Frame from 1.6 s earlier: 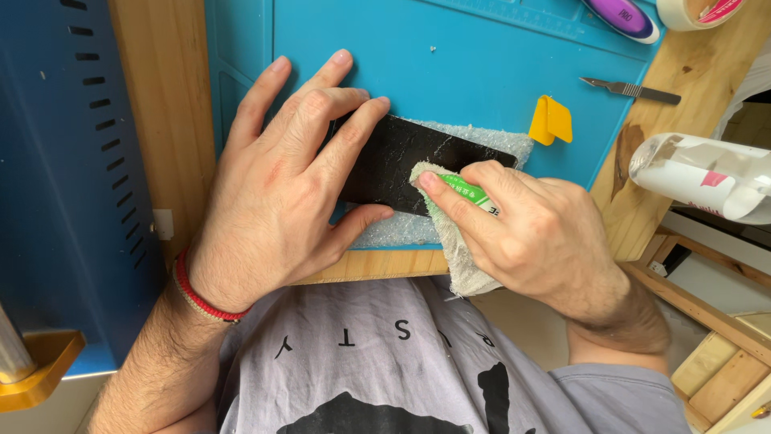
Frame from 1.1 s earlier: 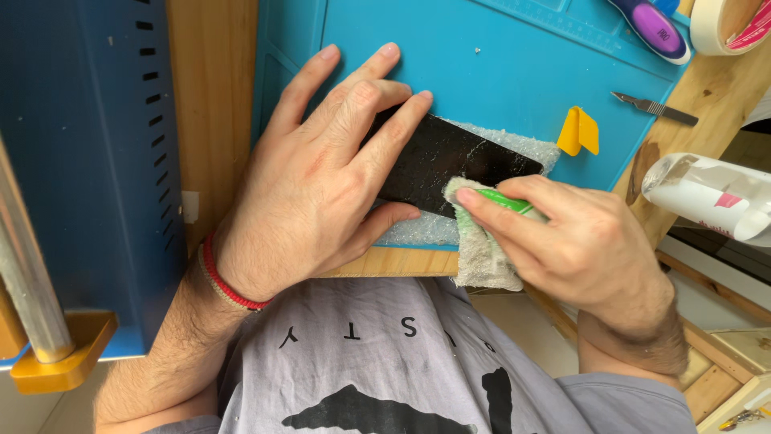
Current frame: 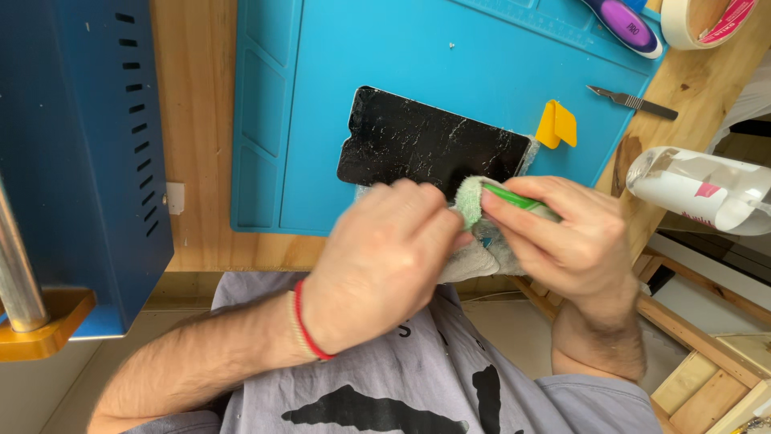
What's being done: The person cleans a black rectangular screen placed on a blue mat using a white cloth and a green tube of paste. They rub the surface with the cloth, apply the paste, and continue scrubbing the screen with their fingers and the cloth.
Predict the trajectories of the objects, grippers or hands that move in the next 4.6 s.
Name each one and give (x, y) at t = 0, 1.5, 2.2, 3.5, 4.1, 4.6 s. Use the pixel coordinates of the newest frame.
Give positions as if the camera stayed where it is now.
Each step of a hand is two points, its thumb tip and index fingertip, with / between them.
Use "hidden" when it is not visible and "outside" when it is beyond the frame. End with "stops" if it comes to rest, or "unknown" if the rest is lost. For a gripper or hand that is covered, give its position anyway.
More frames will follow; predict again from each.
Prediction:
white cloth: (475, 241) (436, 241) (443, 245) (428, 245) (443, 246) (443, 250)
green tube: (516, 200) (452, 193) (472, 203) (443, 181) (475, 201) (464, 199)
left hand: (474, 234)/(437, 242) (398, 206)/(399, 72) (394, 208)/(376, 53) (396, 194)/(381, 61) (392, 196)/(383, 63) (393, 204)/(386, 86)
right hand: (504, 206)/(487, 200) (438, 189)/(417, 183) (450, 204)/(440, 194) (418, 189)/(405, 176) (450, 218)/(440, 197) (450, 209)/(425, 192)

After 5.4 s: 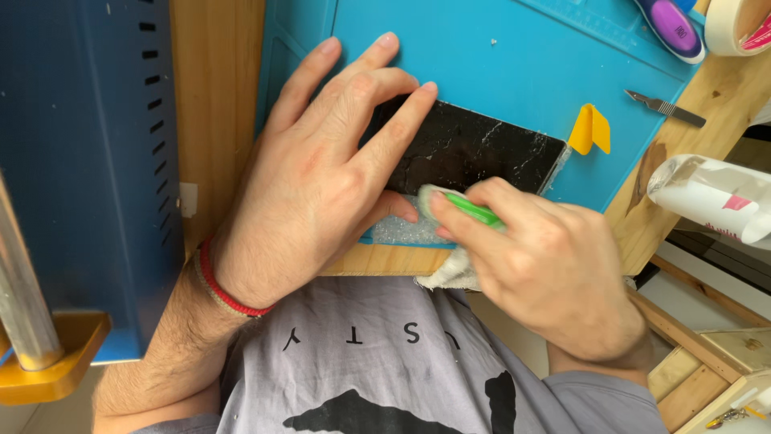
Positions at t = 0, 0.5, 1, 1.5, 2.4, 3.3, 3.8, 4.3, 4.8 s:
black phone screen: (464, 151) (460, 150) (460, 154) (460, 156) (462, 145) (474, 164) (472, 176) (470, 167) (470, 165)
white cloth: (452, 263) (439, 263) (491, 260) (483, 260) (441, 253) outside stops
green tube: (472, 210) (455, 207) (550, 228) (523, 202) (463, 188) hidden hidden hidden hidden
larger whitish glue ball: hidden hidden hidden hidden hidden hidden outside outside (413, 80)
left hand: (435, 216)/(427, 89) (441, 192)/(422, 91) (419, 216)/(426, 89) (425, 210)/(424, 92) (433, 205)/(425, 85) (429, 235)/(448, 91) (435, 272)/(432, 97) (442, 252)/(440, 101) (407, 165)/(396, 88)
right hand: (454, 216)/(432, 203) (442, 204)/(416, 200) (510, 244)/(513, 221) (483, 212)/(482, 200) (426, 201)/(420, 182) (741, 210)/outside outside outside (407, 74)/(401, 50)

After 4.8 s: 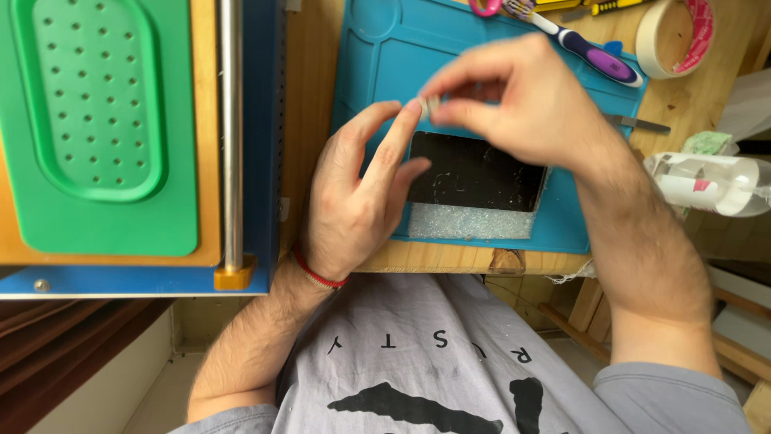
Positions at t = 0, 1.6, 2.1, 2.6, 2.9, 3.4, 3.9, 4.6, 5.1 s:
black phone screen: (475, 171) (475, 171) (475, 171) (475, 171) (475, 171) (504, 176) (510, 169) stops
larger whitish glue ball: (428, 108) (406, 150) (407, 150) hidden hidden hidden hidden hidden hidden
small whitish glue ball: hidden hidden (423, 35) (479, 106) (505, 140) (542, 186) (540, 187) hidden hidden
left hand: (430, 162)/(419, 115) (391, 150)/(391, 153) (391, 149)/(393, 151) (351, 57)/(383, 48) (387, 55)/(386, 54) (534, 191)/(535, 127) (536, 184)/(521, 119) stops
right hand: (424, 113)/(419, 100) (466, 11)/(449, 31) unknown

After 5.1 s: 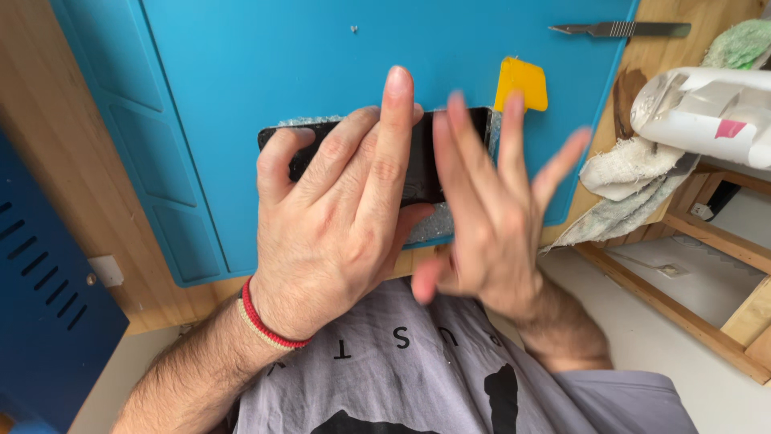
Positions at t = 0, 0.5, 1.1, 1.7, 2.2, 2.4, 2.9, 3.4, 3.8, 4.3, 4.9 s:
small whitish glue ball: hidden hidden hidden (461, 192) hidden hidden hidden hidden hidden hidden (574, 98)
left hand: (441, 206)/(398, 84) (423, 183)/(389, 77) (423, 188)/(381, 77) (404, 174)/(395, 78) (412, 172)/(393, 77) (434, 193)/(388, 76) (432, 180)/(394, 73) (446, 194)/(391, 75) (422, 176)/(398, 72) (391, 160)/(392, 67) (456, 213)/(418, 77)
right hand: (422, 304)/(439, 124) (405, 265)/(457, 62) (406, 314)/(445, 133) (427, 338)/(473, 187) (434, 327)/(472, 178) (432, 265)/(470, 92) (427, 250)/(464, 66) (418, 238)/(459, 43) (415, 265)/(444, 78) (409, 257)/(431, 58) (543, 102)/(545, 95)

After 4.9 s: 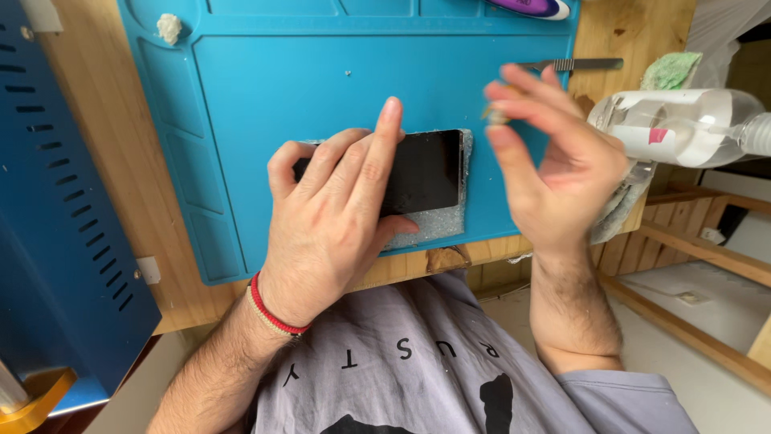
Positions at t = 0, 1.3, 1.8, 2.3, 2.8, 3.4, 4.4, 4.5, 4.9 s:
black phone screen: (407, 174) (417, 174) (421, 180) (397, 195) (374, 209) (382, 176) (348, 131) stops
bubble wrap sheet: (431, 224) (431, 224) (431, 224) (403, 244) (384, 247) (403, 123) (389, 86) stops
small whitish glue ball: (495, 115) (575, 116) (510, 148) (500, 165) (486, 179) (490, 180) hidden hidden hidden
yellow plastic scraper: hidden (621, 72) (488, 68) stops
left hand: (434, 217)/(388, 108) (417, 220)/(419, 120) (423, 212)/(422, 137) (379, 217)/(410, 145) (332, 235)/(379, 156) (310, 200)/(360, 172) (420, 250)/(413, 192) (425, 253)/(412, 191) (411, 246)/(411, 191)
right hand: (487, 122)/(488, 117) (569, 107)/(594, 113) (516, 150)/(515, 138) (502, 166)/(500, 159) (489, 185)/(481, 174) (494, 188)/(489, 173) (410, 288)/(415, 149) (408, 289)/(411, 144) (394, 283)/(405, 125)

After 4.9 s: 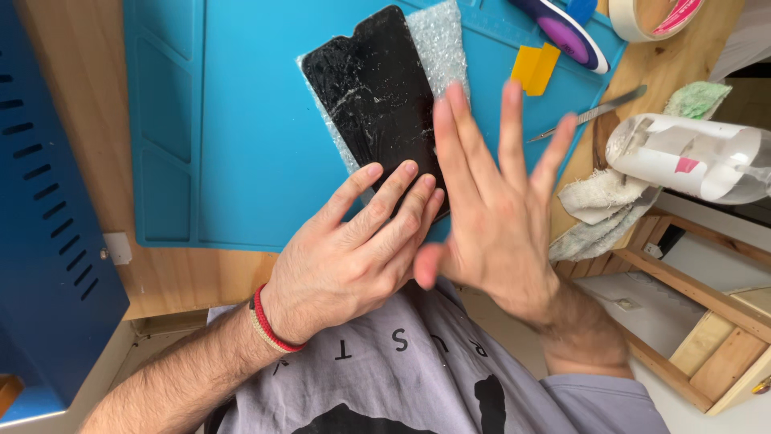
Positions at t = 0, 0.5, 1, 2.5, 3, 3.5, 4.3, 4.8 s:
small whitish glue ball: hidden (450, 178) (446, 163) (439, 141) (460, 172) (460, 167) (450, 172) (443, 163)
left hand: (434, 252)/(440, 191) (446, 270)/(439, 193) (445, 266)/(440, 190) (450, 277)/(446, 193) (451, 277)/(447, 193) (447, 273)/(442, 190) stops
right hand: (420, 294)/(441, 117) (424, 320)/(457, 161) (433, 298)/(453, 145) (435, 308)/(422, 146) (470, 187)/(476, 176) (465, 200)/(463, 171) (441, 319)/(452, 165) (431, 313)/(448, 152)

